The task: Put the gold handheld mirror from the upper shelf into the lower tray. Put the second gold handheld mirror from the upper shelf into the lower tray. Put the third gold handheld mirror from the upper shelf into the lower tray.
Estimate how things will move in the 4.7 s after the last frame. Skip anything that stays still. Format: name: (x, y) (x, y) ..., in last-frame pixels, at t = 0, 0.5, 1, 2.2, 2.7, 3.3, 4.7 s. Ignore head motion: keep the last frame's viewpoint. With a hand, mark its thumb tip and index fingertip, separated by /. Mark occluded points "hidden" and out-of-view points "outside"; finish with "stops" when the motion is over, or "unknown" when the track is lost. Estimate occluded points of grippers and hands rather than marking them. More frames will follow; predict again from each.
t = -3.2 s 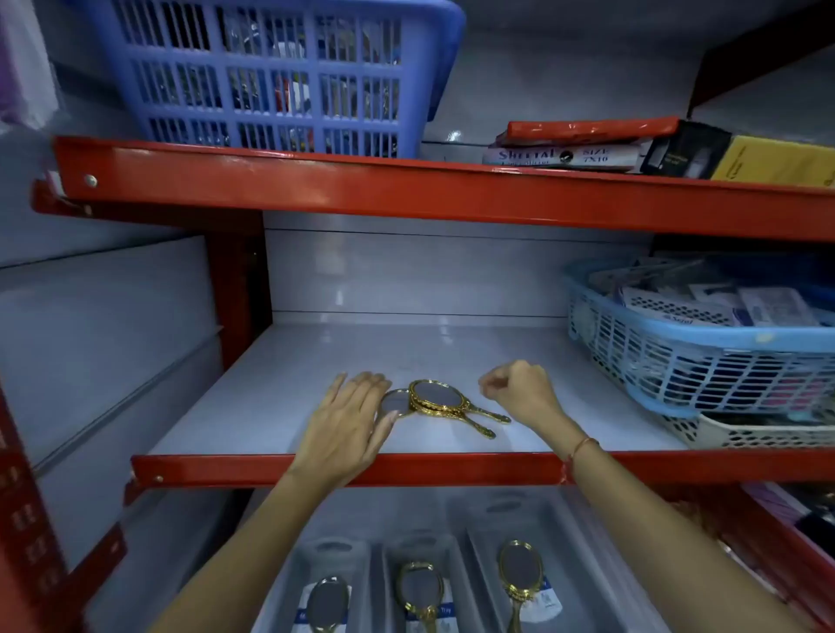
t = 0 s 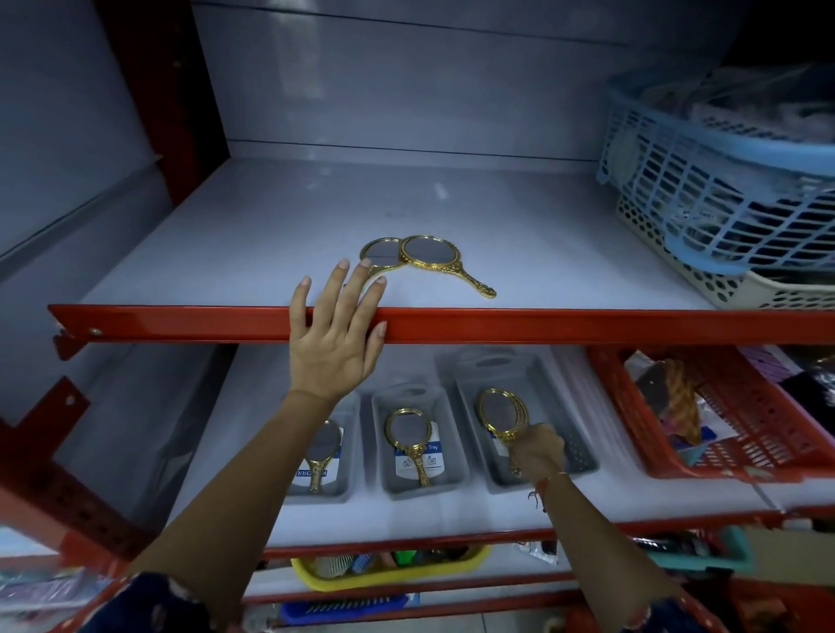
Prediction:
round gold hand mirror: (437, 257) (437, 257) (436, 255) (421, 431) (411, 431) (403, 430) (403, 430)
left hand: (380, 312)/(373, 270) (381, 314)/(367, 269) (360, 284)/(338, 243) (360, 290)/(344, 243) (360, 291)/(348, 237) (358, 286)/(346, 239) (319, 282)/(298, 242)
right hand: (518, 443)/(519, 446) (488, 361)/(485, 361) (457, 276)/(480, 273) (442, 479)/(438, 466) (417, 460)/(424, 461) (424, 438)/(424, 439) (412, 294)/(422, 295)

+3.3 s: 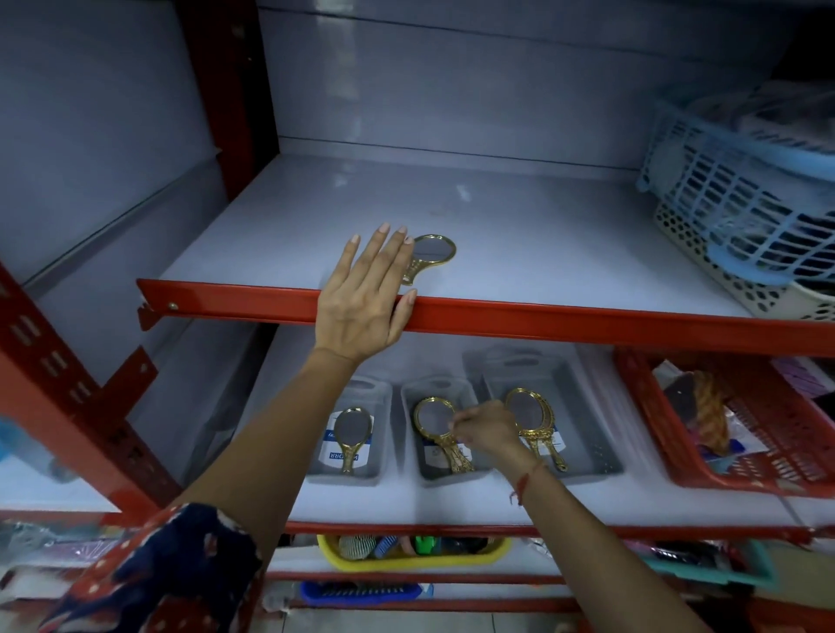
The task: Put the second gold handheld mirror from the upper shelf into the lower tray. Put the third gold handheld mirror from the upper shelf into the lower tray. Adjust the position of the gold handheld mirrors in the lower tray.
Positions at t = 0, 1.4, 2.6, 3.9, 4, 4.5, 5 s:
small gold hand mirror: (427, 253) (440, 258) (361, 402) (349, 426) (348, 425) (353, 439) (351, 441)
left hand: (412, 277)/(402, 233) (378, 271)/(356, 234) (342, 294)/(338, 248) (310, 393)/(358, 433) (315, 392)/(360, 436) (326, 393)/(354, 438) (319, 400)/(349, 445)
right hand: (455, 429)/(455, 431) (457, 288)/(469, 289) (366, 441)/(363, 436) (365, 421)/(355, 425) (360, 424)/(353, 431) (351, 434)/(362, 460) (349, 436)/(363, 455)

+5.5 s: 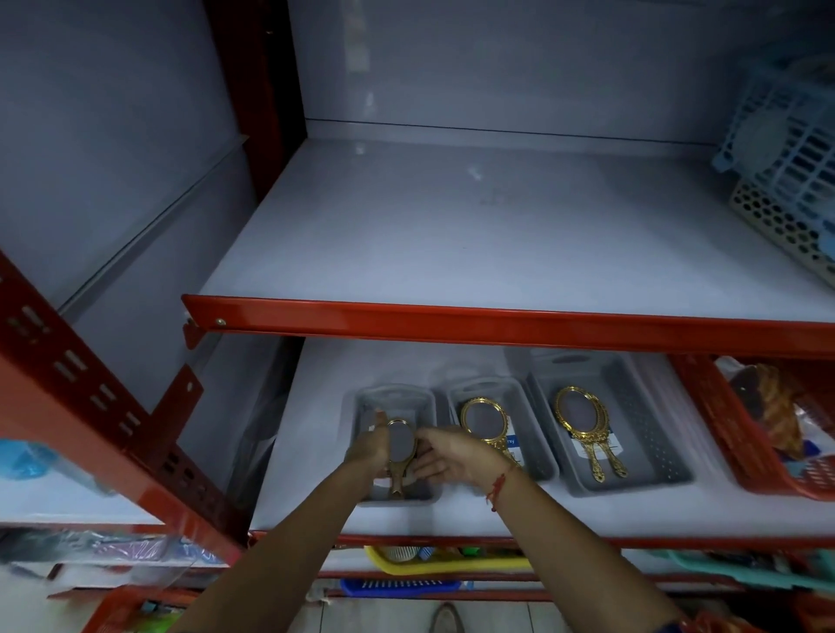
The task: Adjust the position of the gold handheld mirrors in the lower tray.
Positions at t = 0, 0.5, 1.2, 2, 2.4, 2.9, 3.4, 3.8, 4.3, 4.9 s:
left hand: (379, 403)/(394, 438) (480, 403)/(509, 438) (484, 420)/(513, 454) (524, 390)/(543, 408) (591, 413)/(601, 431) (590, 408)/(607, 440) (581, 412)/(592, 433) (551, 395)/(563, 435) (556, 400)/(575, 433) (562, 402)/(589, 434)
right hand: (414, 429)/(417, 450) (517, 424)/(520, 432) (511, 448)/(510, 462) (568, 403)/(566, 414) (623, 453)/(625, 455) (605, 457)/(600, 461) (608, 460)/(606, 463) (598, 455)/(602, 451) (586, 446)/(615, 456) (598, 447)/(620, 453)

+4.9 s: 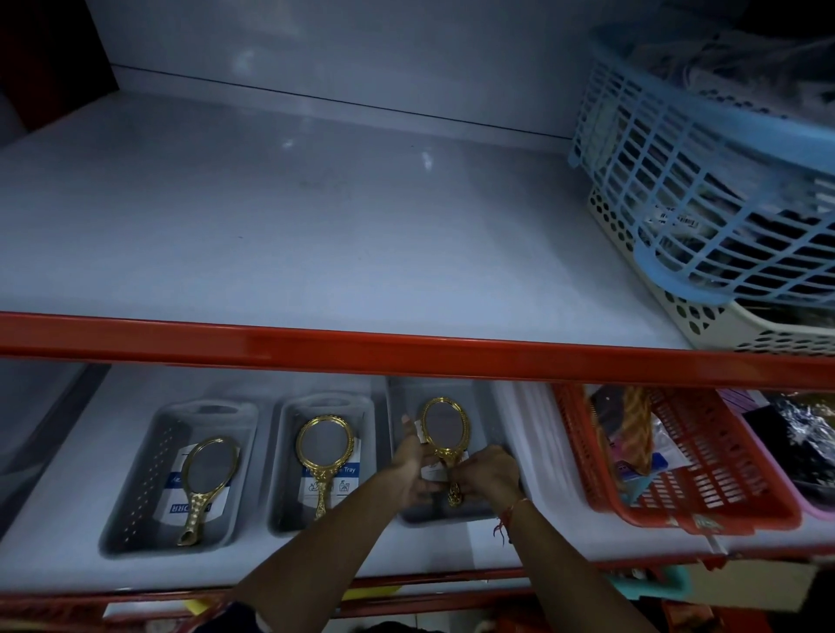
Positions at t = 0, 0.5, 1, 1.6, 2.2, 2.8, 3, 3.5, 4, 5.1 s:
ornate oval gold hand mirror: (445, 433) (447, 435) (451, 435) (450, 436) (450, 437) (448, 439) (450, 440) (449, 436) (450, 438) (450, 482)
small gray plastic tray: (322, 462) (322, 462) (322, 462) (322, 462) (322, 462) (322, 462) (322, 462) (322, 462) (322, 462) (332, 508)
large gray plastic tray: (455, 449) (455, 449) (455, 449) (455, 449) (455, 449) (455, 449) (455, 449) (455, 449) (455, 449) (459, 494)
left hand: (405, 418)/(439, 451) (404, 409)/(427, 446) (396, 394)/(419, 425) (391, 398)/(421, 447) (409, 414)/(427, 470) (410, 418)/(433, 474) (410, 418)/(432, 473) (414, 420)/(432, 474) (421, 448)/(434, 454) (334, 589)/(375, 546)
right hand: (444, 468)/(463, 475) (461, 465)/(464, 470) (485, 431)/(482, 432) (480, 435)/(475, 452) (455, 482)/(456, 480) (433, 481)/(453, 478) (437, 485)/(452, 482) (439, 479)/(455, 477) (449, 462)/(450, 474) (425, 579)/(401, 562)

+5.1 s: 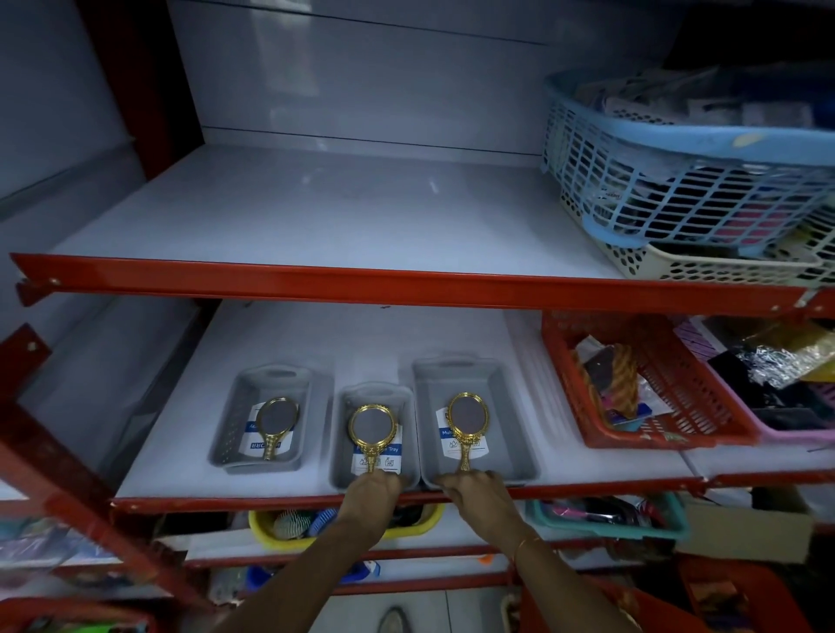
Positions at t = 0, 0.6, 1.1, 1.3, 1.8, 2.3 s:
small gray plastic tray: (265, 419) (265, 418) (274, 433) (282, 438) stops
left hand: (381, 488)/(410, 462) (303, 448)/(298, 414) (283, 487)/(304, 467) (286, 497)/(309, 476) (311, 497)/(320, 477) (317, 468)/(326, 447)
right hand: (449, 483)/(430, 475) (369, 471)/(364, 464) (368, 491)/(347, 479) (371, 495)/(344, 477) (378, 494)/(352, 479) (358, 464)/(355, 457)

